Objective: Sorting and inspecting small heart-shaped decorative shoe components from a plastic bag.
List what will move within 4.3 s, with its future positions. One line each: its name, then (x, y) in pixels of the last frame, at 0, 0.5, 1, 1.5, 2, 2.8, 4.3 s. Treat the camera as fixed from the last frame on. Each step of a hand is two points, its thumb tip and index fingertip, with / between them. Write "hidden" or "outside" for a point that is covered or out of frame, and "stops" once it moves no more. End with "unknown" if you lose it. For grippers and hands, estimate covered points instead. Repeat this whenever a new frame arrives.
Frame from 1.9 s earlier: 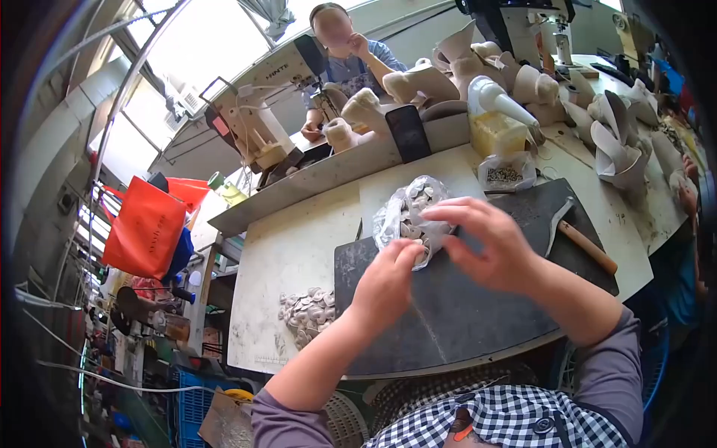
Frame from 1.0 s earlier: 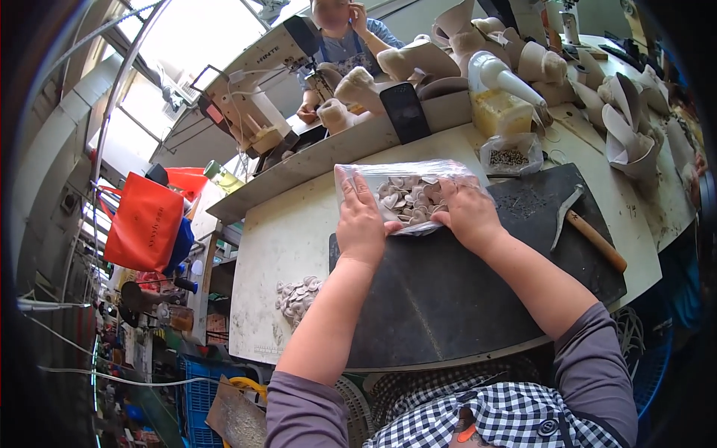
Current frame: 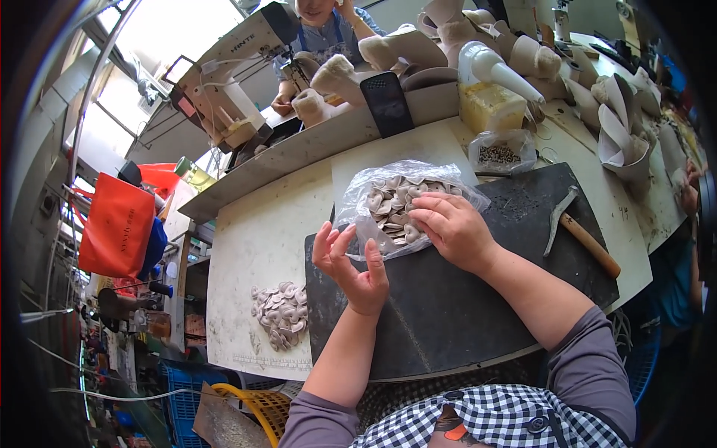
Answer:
clear plastic bag: (406, 205) (389, 212) (379, 210) (398, 210) (406, 212) (400, 203) (397, 207)
heap of beige heart pieces: (403, 206) (396, 213) (382, 218) (402, 218) (407, 220) (403, 207) (401, 214)
left hand: (369, 244)/(351, 228) (335, 249)/(315, 232) (348, 243)/(327, 222) (375, 252)/(330, 226) (375, 242)/(353, 226) (376, 241)/(361, 226) (327, 243)/(341, 237)
right hand: (425, 225)/(417, 213) (428, 212)/(420, 198) (419, 202)/(431, 156) (447, 197)/(463, 161) (444, 198)/(451, 176) (454, 175)/(449, 172) (454, 173)/(450, 174)

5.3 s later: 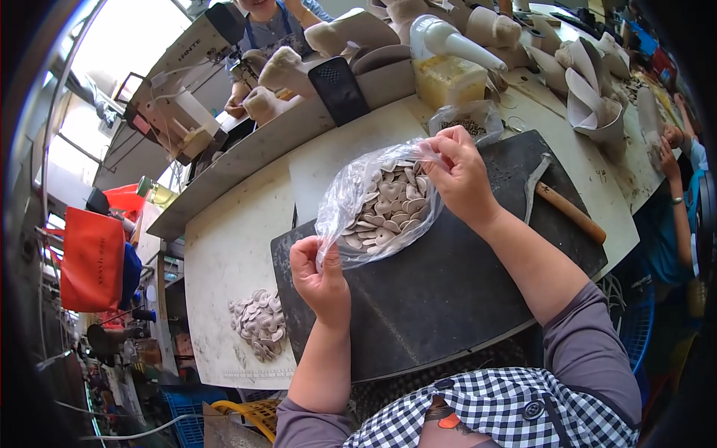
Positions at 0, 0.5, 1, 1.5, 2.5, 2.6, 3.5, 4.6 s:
clear plastic bag: (379, 204) (371, 199) (337, 153) (364, 185) (379, 176) (377, 180) (370, 185) (362, 184)
heap of beige heart pieces: (388, 207) (376, 200) (340, 153) (369, 189) (385, 182) (383, 186) (382, 194) (371, 197)
left hand: (330, 244)/(320, 241) (291, 184)/(299, 170) (282, 171)/(278, 151) (336, 243)/(318, 223) (325, 158)/(323, 168) (322, 160)/(323, 165) (320, 171)/(319, 165) (292, 179)/(302, 166)
right hand: (424, 159)/(425, 147) (403, 116)/(394, 127) (393, 99)/(379, 98) (431, 171)/(418, 157) (381, 133)/(386, 126) (381, 137)/(381, 130) (674, 124)/(677, 126) (481, 248)/(479, 237)

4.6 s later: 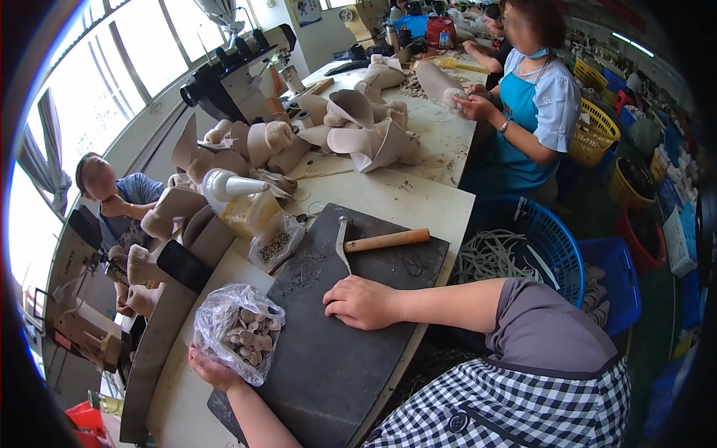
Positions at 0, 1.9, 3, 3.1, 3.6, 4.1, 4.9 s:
clear plastic bag: (237, 330) (241, 331) (236, 333) (236, 333) (236, 333) (249, 325) (257, 338)
heap of beige heart pieces: (249, 336) (251, 336) (248, 334) (248, 334) (248, 334) (263, 332) (271, 351)
left hand: (190, 353)/(191, 340) (196, 353)/(195, 346) (231, 376)/(213, 374) (243, 409)/(218, 403) (208, 374)/(198, 364) (203, 333)/(206, 333) (213, 354)/(205, 347)
right hand: (340, 320)/(333, 315) (341, 319)/(333, 315) (348, 305)/(335, 305) (347, 303)/(334, 303) (276, 280)/(266, 278) (231, 285)/(235, 285) (253, 295)/(249, 286)

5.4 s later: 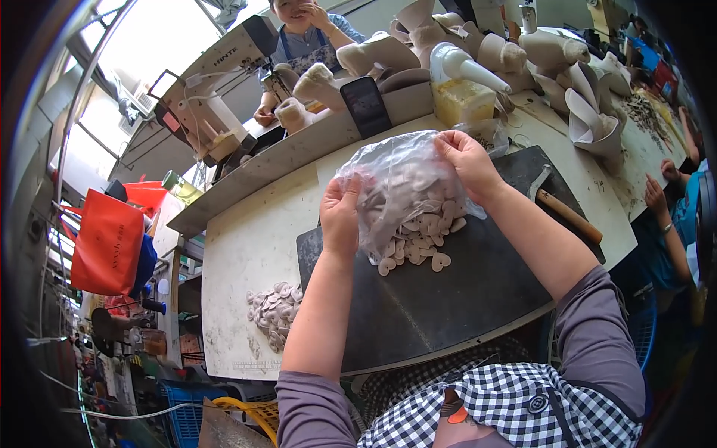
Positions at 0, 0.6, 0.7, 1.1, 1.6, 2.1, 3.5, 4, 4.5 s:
clear plastic bag: (408, 188) (401, 168) (395, 165) (390, 155) stops
heap of beige heart pieces: (414, 223) (417, 220) (416, 220) (409, 221) (402, 211) (401, 202) stops
small stack of beige heart pieces: hidden hidden hidden hidden hidden hidden (466, 279) (451, 269) (431, 257)
beige heart piece: hidden hidden hidden hidden hidden (442, 257) (467, 239) hidden hidden
beige heart piece: hidden hidden hidden hidden hidden hidden hidden (435, 219) (457, 238)
left hand: (354, 178)/(359, 172) (351, 175)/(350, 165) (343, 168)/(334, 154) (395, 230)/(382, 197) (372, 189)/(365, 171) (339, 189)/(326, 181) (477, 282)/(448, 265) (446, 277)/(441, 262) (451, 248)/(443, 238)
right hand: (437, 138)/(434, 141) (433, 117)/(424, 122) (426, 113)/(417, 116) (423, 221)/(414, 186) (422, 198)/(414, 180) (443, 271)/(445, 249) (473, 245)/(469, 233) (445, 226)/(437, 210) (461, 244)/(456, 235)

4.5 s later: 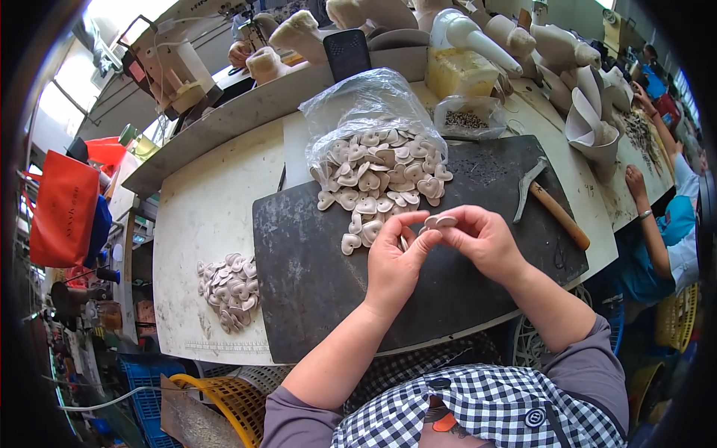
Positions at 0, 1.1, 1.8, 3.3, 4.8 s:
small stack of beige heart pieces: (408, 240) (405, 248) (400, 251) (375, 242) (353, 271)
left hand: (433, 233)/(423, 219) (429, 238)/(417, 240) (434, 248)/(419, 245) (405, 235)/(392, 236) (383, 274)/(368, 256)
right hand: (444, 229)/(438, 219) (441, 202)/(440, 182) (441, 202)/(440, 185) (422, 237)/(417, 222) (383, 274)/(386, 257)

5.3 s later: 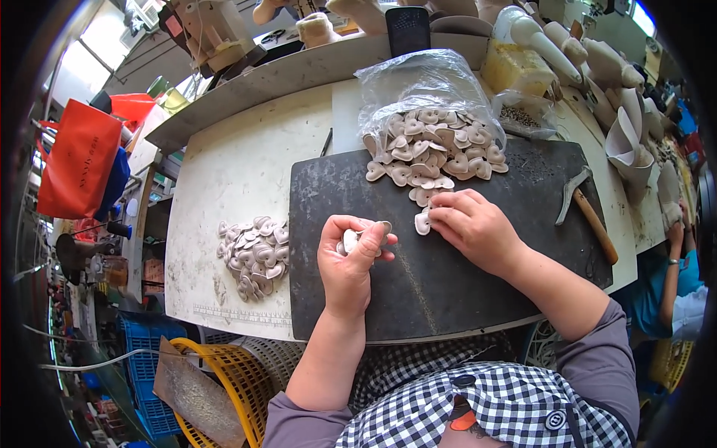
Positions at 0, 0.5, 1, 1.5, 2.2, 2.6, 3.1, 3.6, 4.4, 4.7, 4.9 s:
clear plastic bag: (427, 94) (427, 94) (427, 94) (427, 94) (427, 94) (427, 81) (434, 45) (450, 115) (498, 229) (547, 220) (554, 197)
small stack of beige heart pieces: (354, 240) (383, 241) (434, 267) (415, 258) (417, 251) (419, 252) (420, 254) (419, 270) (504, 221) (542, 212) (523, 196)
beige heart piece: hidden (476, 222) (456, 246) hidden hidden hidden hidden hidden hidden hidden hidden
beige heart piece: (422, 223) (422, 223) (422, 223) (468, 219) hidden hidden hidden hidden hidden hidden hidden
left hand: (378, 227)/(368, 226) (410, 235)/(403, 231) (460, 268)/(452, 261) (442, 261)/(436, 246) (446, 251)/(435, 240) (448, 254)/(439, 244) (447, 254)/(441, 245) (450, 274)/(443, 260) (504, 194)/(499, 198) (521, 165)/(516, 157) (500, 140)/(475, 145)
right hand: (439, 227)/(436, 215) (491, 224)/(491, 218) (471, 254)/(475, 247) (472, 227)/(476, 220) (421, 74)/(442, 37) (419, 36)/(428, 30) outside (504, 32)/(479, 51) (560, 243)/(566, 213) (625, 219)/(614, 214) (656, 188)/(642, 179)

